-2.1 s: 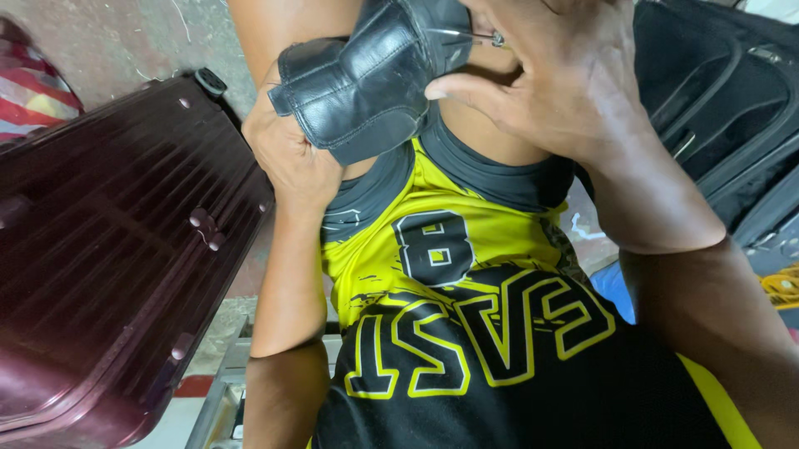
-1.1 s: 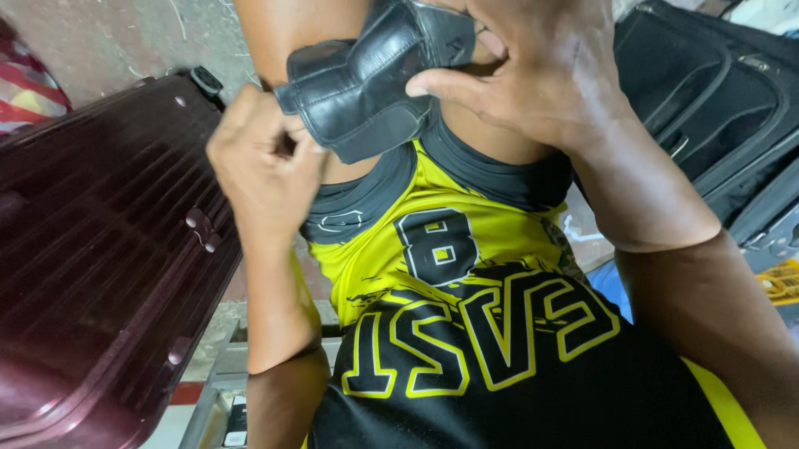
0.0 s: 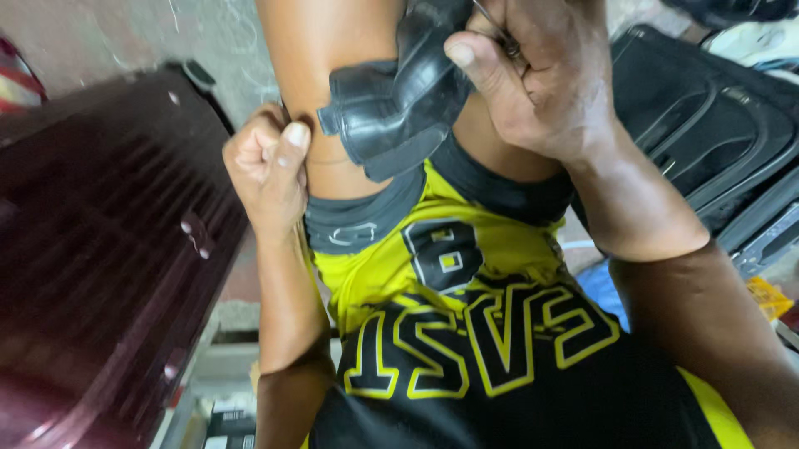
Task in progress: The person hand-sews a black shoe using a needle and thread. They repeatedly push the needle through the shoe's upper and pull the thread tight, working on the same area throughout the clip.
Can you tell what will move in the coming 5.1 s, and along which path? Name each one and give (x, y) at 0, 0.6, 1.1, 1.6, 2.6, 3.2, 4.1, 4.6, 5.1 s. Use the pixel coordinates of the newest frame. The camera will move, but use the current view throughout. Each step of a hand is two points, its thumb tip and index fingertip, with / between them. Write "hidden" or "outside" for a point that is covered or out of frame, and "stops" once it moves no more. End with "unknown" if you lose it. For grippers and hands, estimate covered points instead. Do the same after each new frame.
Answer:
black leather shoe: (402, 94) (438, 96) (455, 83) (434, 96) (434, 119) (434, 122) (411, 133) (404, 136) (443, 126)
yellow-handled sewing awl: (509, 45) (678, 66) (632, 90) (575, 101) (573, 127) (556, 142) (496, 146) (531, 135) (567, 123)
black thread: (322, 160) (536, 32) (296, 130) stops
left hand: (298, 123)/(277, 163) (418, 149)/(417, 109) (394, 135)/(420, 70) (382, 162)/(414, 88) (409, 188)/(435, 121) (422, 184)/(437, 139) (410, 179)/(413, 149) (413, 179)/(418, 139) (430, 189)/(439, 139)
right hand: (472, 43)/(499, 53) (700, 15)/(658, 51) (620, 77)/(600, 68) (590, 97)/(574, 88) (560, 124)/(560, 118) (544, 150)/(556, 141) (520, 148)/(542, 153) (504, 150)/(516, 137) (544, 134)/(563, 126)

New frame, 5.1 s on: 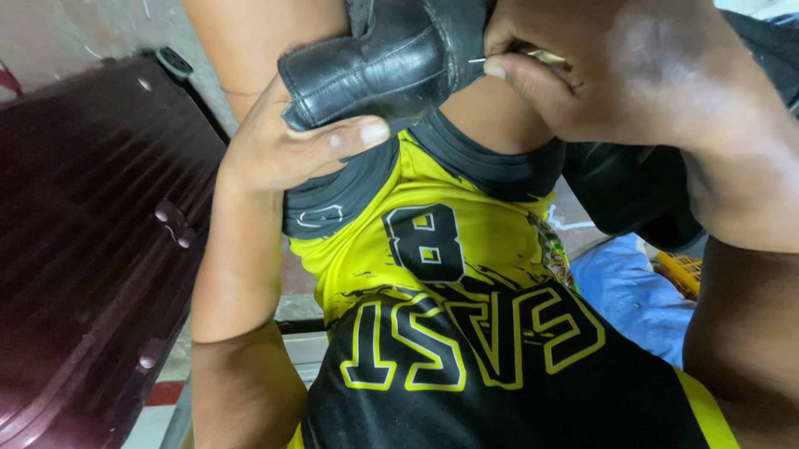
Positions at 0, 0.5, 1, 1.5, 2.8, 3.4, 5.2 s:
black leather shoe: (387, 65) (419, 63) (442, 39) (454, 40) (409, 69) (403, 74) (393, 74)
yellow-handled sewing awl: (531, 55) (570, 36) (609, 4) outside (505, 69) (490, 73) hidden
black thread: (243, 94) (272, 155) (296, 154) (337, 140) (269, 163) (268, 163) hidden
left hand: (377, 138)/(387, 82) (177, 170)/(196, 188) (228, 168)/(177, 127) (325, 169)/(308, 163) (398, 100)/(398, 65) (403, 86)/(402, 55) (303, 137)/(311, 114)
right hand: (507, 72)/(526, 59) (536, 47)/(541, 33) (566, 15)/(575, 13) (580, 11)/(592, 3) (501, 91)/(531, 68) (490, 92)/(515, 68) unknown

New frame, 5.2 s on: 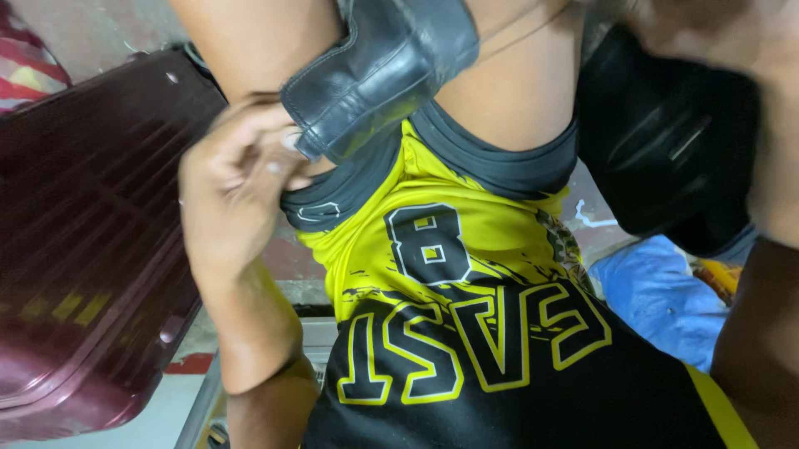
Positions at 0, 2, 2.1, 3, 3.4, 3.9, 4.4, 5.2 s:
black leather shoe: (381, 72) (329, 68) (329, 65) (367, 77) (377, 68) (380, 56) (364, 62) (378, 48)
yellow-handled sewing awl: hidden hidden hidden (459, 46) (485, 46) (487, 33) (474, 44) (492, 27)
black thread: hidden (449, 111) (453, 109) (308, 145) (308, 148) (263, 171) (276, 132) (280, 117)
left hand: (292, 137)/(299, 114) (465, 128)/outside (466, 124)/outside (304, 148)/(281, 151) (322, 167)/(290, 154) (225, 159)/(237, 165) (238, 146)/(203, 193) (294, 135)/(252, 105)

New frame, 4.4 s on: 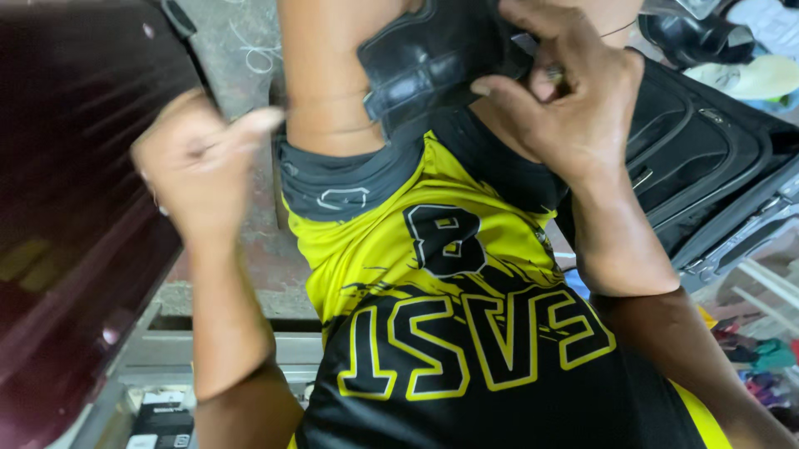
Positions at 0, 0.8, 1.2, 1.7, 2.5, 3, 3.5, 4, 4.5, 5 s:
black leather shoe: (443, 65) (455, 56) (446, 65) (453, 53) (468, 77) (452, 68) (458, 67) (448, 52) (449, 36) (454, 46)
yellow-handled sewing awl: (552, 72) (566, 62) (546, 76) (556, 68) (599, 90) (631, 88) (637, 83) (643, 76) outside (617, 38)
black thread: (327, 112) (371, 95) (350, 96) (346, 94) (486, 67) (597, 46) (327, 92) (344, 79) (352, 52) outside
left hand: (285, 119)/(227, 162) (372, 117)/(353, 76) (374, 120)/(336, 143) (364, 105)/(320, 136) (412, 119)/(403, 88) (433, 104)/(423, 84) (430, 79)/(418, 46) (435, 88)/(426, 78) (437, 73)/(431, 48) (423, 114)/(419, 77)
right hand: (482, 86)/(520, 18) (496, 74)/(534, 10) (486, 90)/(525, 25) (492, 78)/(533, 12) (533, 112)/(591, 33) (539, 138)/(616, 25) unknown

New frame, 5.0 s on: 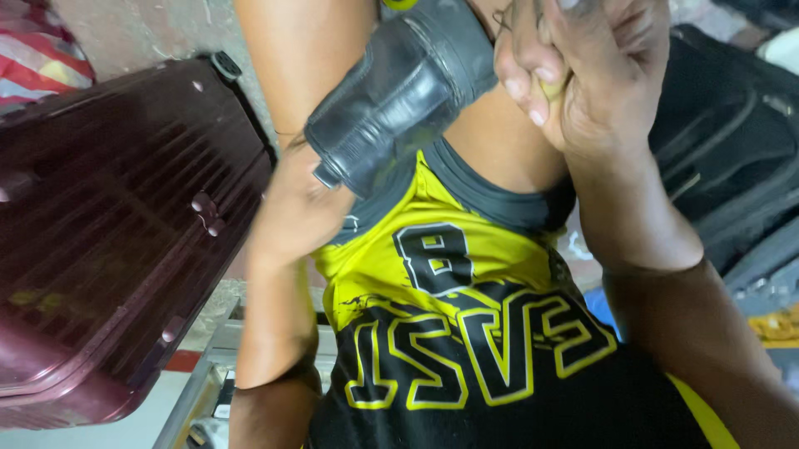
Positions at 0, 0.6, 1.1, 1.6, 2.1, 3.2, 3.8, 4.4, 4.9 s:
black leather shoe: (399, 94) (400, 84) (400, 68) (403, 68) (401, 70) (375, 80) (371, 74) (362, 77) (377, 74)
yellow-handled sewing awl: (549, 75) (669, 75) (553, 124) (544, 126) (491, 94) (479, 94) (461, 85) (445, 80) (515, 88)
black thread: (502, 19) (358, 85) (257, 132) stops
left hand: (373, 163)/(373, 125) (387, 117)/(397, 87) (403, 86)/(408, 56) (411, 107)/(413, 76) (418, 133)/(419, 96) (416, 106)/(402, 91) (406, 105)/(401, 81) (411, 100)/(402, 76) (417, 100)/(408, 76)
right hand: (580, 2)/(568, 69) (684, 24)/(648, 41) (530, 110)/(514, 90) (540, 115)/(515, 94) (526, 123)/(510, 92) (523, 105)/(523, 105) (494, 94)/(506, 83) (480, 91)/(478, 70) (496, 90)/(516, 77)

